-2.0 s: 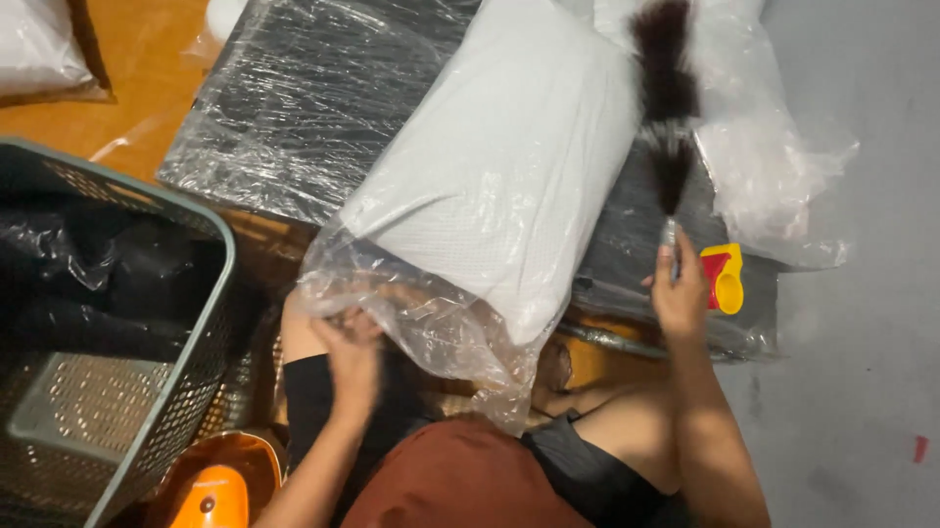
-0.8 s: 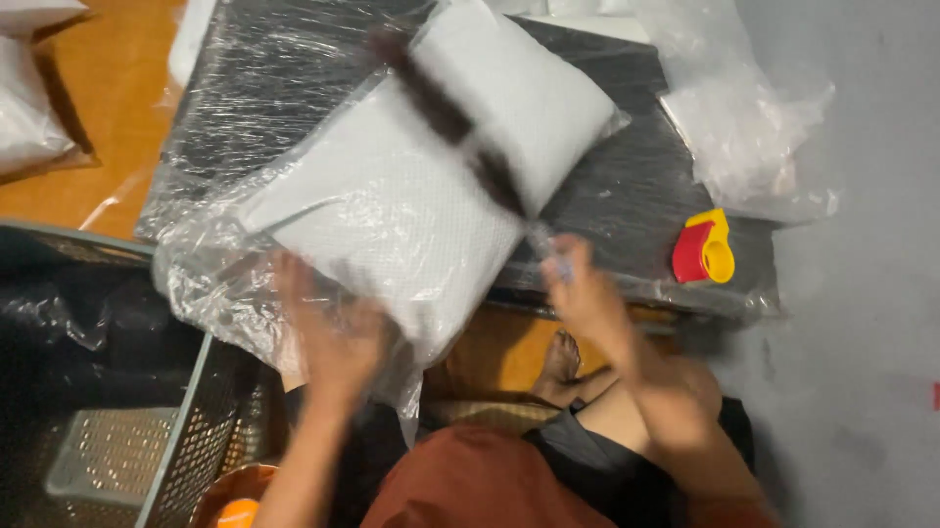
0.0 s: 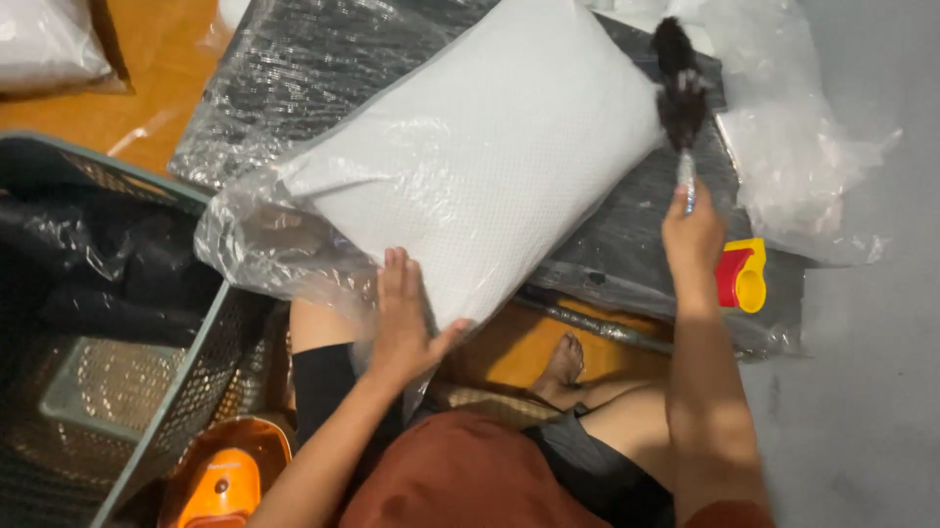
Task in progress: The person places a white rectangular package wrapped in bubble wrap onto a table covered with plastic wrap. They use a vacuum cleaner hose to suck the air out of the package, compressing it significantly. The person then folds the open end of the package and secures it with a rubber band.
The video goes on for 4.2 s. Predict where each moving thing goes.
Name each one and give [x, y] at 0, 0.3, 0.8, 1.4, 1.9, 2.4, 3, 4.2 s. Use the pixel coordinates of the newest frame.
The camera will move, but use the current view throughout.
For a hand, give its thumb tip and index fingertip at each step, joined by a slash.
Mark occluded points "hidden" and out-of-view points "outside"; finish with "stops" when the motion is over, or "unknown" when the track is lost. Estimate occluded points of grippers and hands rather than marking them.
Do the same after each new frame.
white pillow in clear plastic bag: [463, 161] [463, 169] [469, 178] [447, 178] [469, 173] [452, 176] [481, 171] [493, 188]
brown feather duster: [681, 114] [527, 164] [369, 279] [544, 160] [702, 121] [561, 125] [692, 152] [687, 189]
left hand: [466, 320]/[409, 257] [330, 294]/[264, 286] [277, 309]/[272, 310] [250, 296]/[250, 296] [313, 259]/[272, 235] [262, 188]/[224, 176] [335, 190]/[304, 194] [398, 271]/[336, 236]
right hand: [677, 191]/[687, 182] [555, 306]/[566, 268] [495, 360]/[486, 323] [619, 271]/[630, 238] [688, 185]/[706, 163] [623, 238]/[636, 207] [672, 234]/[684, 231] [526, 312]/[559, 282]

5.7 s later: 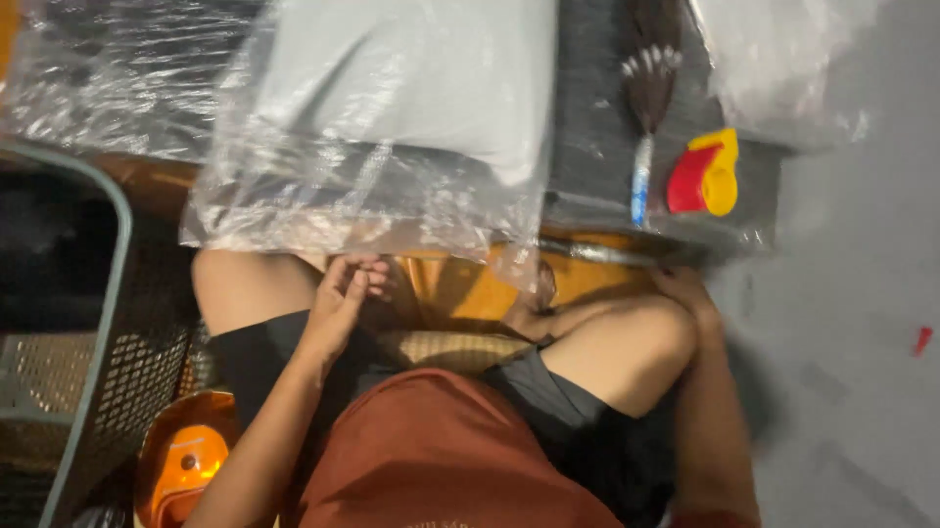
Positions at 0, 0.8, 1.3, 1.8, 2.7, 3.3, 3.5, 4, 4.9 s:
white pillow in clear plastic bag: [404, 88] [414, 62] [409, 88] [391, 82] [398, 47] [386, 28] [395, 30] [381, 76] [375, 38]
vacuum hose with grey nozzle: [602, 254] [596, 248] [605, 272] [629, 246] [530, 225] [526, 216] [529, 218] [510, 249] [496, 280]
left hand: [356, 266]/[366, 255] [433, 213]/[421, 213] [448, 206]/[438, 217] [491, 238]/[479, 241] [492, 211]/[479, 195] [498, 219]/[483, 204] [502, 216]/[488, 209] [483, 221]/[477, 224] [474, 224]/[471, 226]
right hand: [648, 264]/[657, 278] [643, 222]/[659, 224] [657, 261]/[694, 276] [648, 194]/[689, 187] [505, 209]/[541, 190] [513, 214]/[537, 186] [509, 216]/[538, 191] [513, 246]/[503, 204] [490, 211]/[503, 183]

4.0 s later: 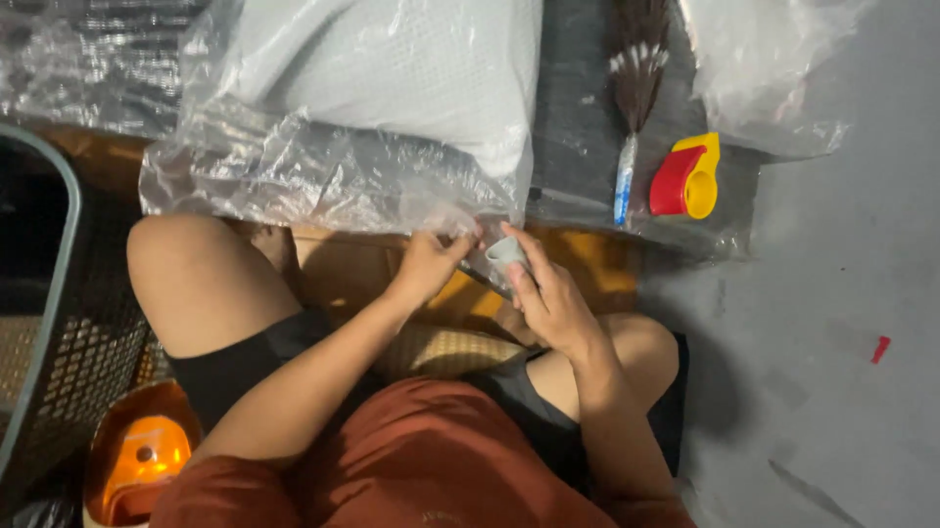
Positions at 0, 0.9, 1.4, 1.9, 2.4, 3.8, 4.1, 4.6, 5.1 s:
white pillow in clear plastic bag: [382, 81] [379, 40] [381, 34] [388, 44] [362, 73] [381, 37] [386, 38] [359, 63] [356, 47]
vacuum hose with grey nozzle: [507, 271] [489, 300] [490, 306] [497, 301] [492, 294] [487, 310] [480, 307] [467, 304] [465, 302]
left hand: [479, 238]/[472, 240] [470, 240]/[466, 242] [467, 245]/[465, 237] [474, 240]/[463, 246] [452, 230]/[440, 232] [481, 237]/[480, 236] [479, 234]/[475, 229] [471, 233]/[467, 233] [469, 238]/[464, 240]
right hand: [512, 270]/[504, 226] [489, 230]/[503, 201] [489, 222]/[506, 197] [496, 220]/[518, 201] [486, 221]/[504, 202] [487, 201]/[504, 212] [507, 194]/[511, 212] [487, 205]/[492, 184] [484, 213]/[480, 209]

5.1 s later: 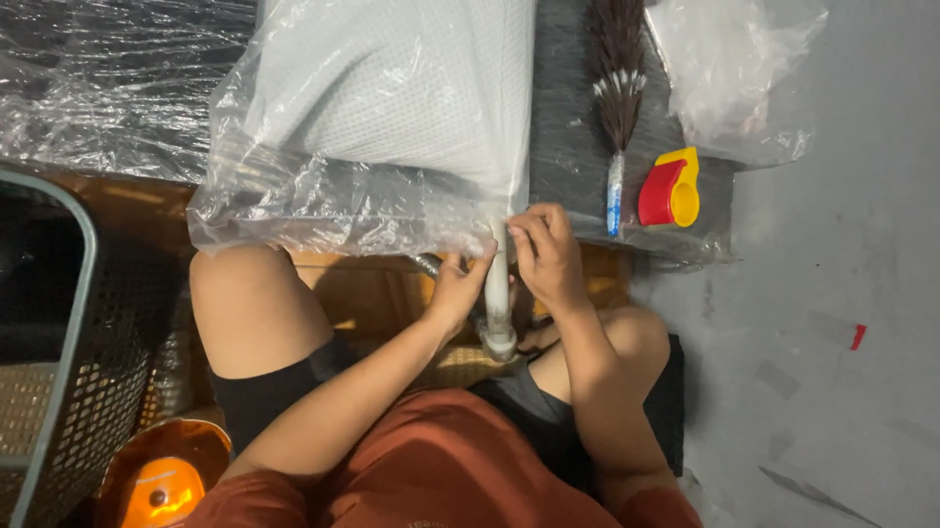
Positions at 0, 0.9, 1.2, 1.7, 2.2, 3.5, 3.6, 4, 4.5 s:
white pillow in clear plastic bag: [394, 88] [405, 91] [402, 85] [412, 75] [408, 72] [422, 51] stops
vacuum hose with grey nozzle: [498, 311] [514, 307] [520, 306] [521, 320] [521, 312] [512, 298] [513, 297] [509, 301] [504, 306]
left hand: [499, 252]/[491, 254] [486, 228]/[472, 223] [481, 252]/[482, 266] [487, 267]/[485, 282] [501, 223]/[485, 235] [487, 276]/[478, 268] [458, 263]/[449, 259] [454, 245]/[461, 248] [452, 265]/[448, 278]
right hand: [515, 227]/[511, 224] [502, 255]/[513, 241] [510, 248]/[526, 238] [520, 248]/[533, 247] [515, 247]/[531, 251] [521, 237]/[513, 234] [522, 240]/[510, 235] [530, 229]/[510, 225] [492, 237]/[488, 235]

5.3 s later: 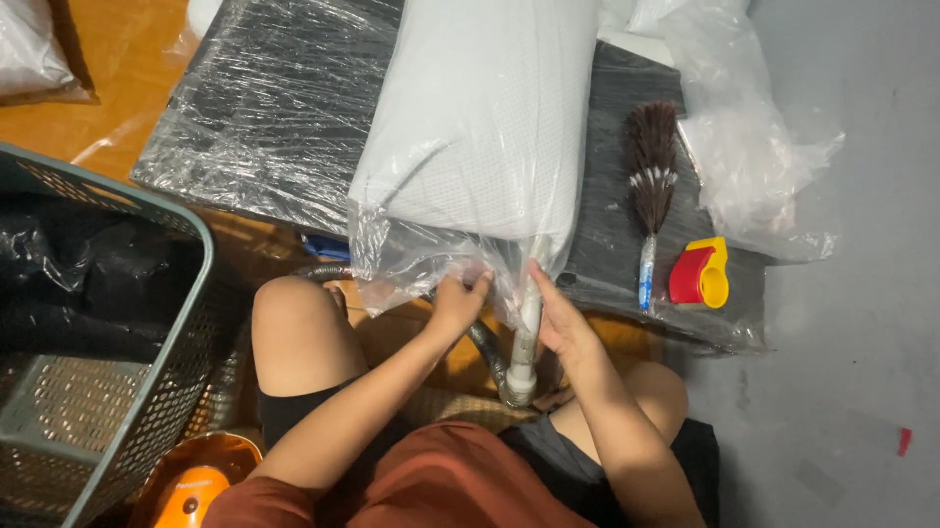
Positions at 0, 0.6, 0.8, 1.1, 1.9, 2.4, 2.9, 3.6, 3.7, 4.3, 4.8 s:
white pillow in clear plastic bag: [482, 125] [473, 143] [472, 145] [470, 144] [477, 148] [473, 145] [477, 115] [481, 118] [479, 119] [476, 124] [469, 160]
left hand: [491, 276]/[488, 279] [502, 264]/[496, 281] [505, 269]/[492, 278] [506, 276]/[495, 283] [538, 281]/[533, 303] [520, 293]/[532, 312] [521, 294]/[531, 312] [516, 301]/[511, 302] [497, 285]/[497, 300] [443, 217]/[432, 244] [491, 291]/[483, 302]
right hand: [526, 261]/[512, 269] [502, 284]/[509, 281] [503, 285]/[508, 281] [512, 271]/[511, 282] [538, 269]/[521, 276] [540, 286]/[535, 278] [512, 263]/[489, 287] [510, 263]/[512, 275] [512, 264]/[514, 273] [495, 291]/[502, 301] [512, 288]/[519, 305]

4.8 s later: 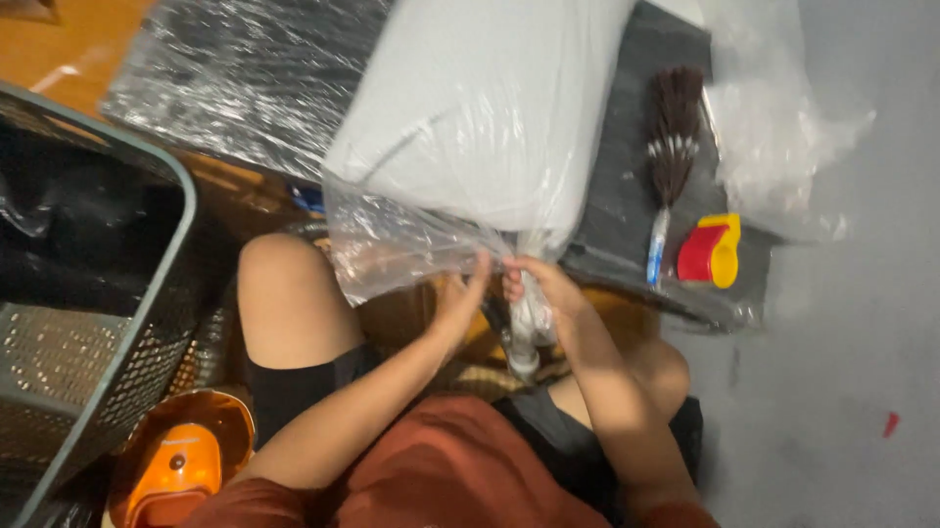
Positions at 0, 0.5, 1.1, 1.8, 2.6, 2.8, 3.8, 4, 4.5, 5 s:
white pillow in clear plastic bag: [477, 117] [475, 125] [482, 101] [490, 77] [506, 97] [498, 105] [465, 112] [480, 93] [483, 107] [509, 93]
vacuum hose with grey nozzle: [524, 330] [519, 325] [515, 313] [522, 320] [528, 335] [527, 342] [499, 358] [505, 355] [505, 354] [521, 349]
left hand: [494, 261]/[482, 271] [540, 318]/[527, 305] [543, 308]/[529, 302] [444, 228]/[445, 246] [430, 274]/[440, 266] [236, 304]/[258, 296] [207, 526]/[171, 518] [210, 523]/[176, 519] [236, 238]/[201, 235] [562, 174]/[538, 92]
right hand: [512, 258]/[519, 277] [503, 252]/[513, 269] [511, 251]/[516, 269] [502, 248]/[521, 266] [518, 255]/[533, 267] [523, 253]/[539, 265] [508, 269]/[519, 277] [508, 271]/[520, 278] [497, 286]/[506, 295] [500, 292]/[504, 295]

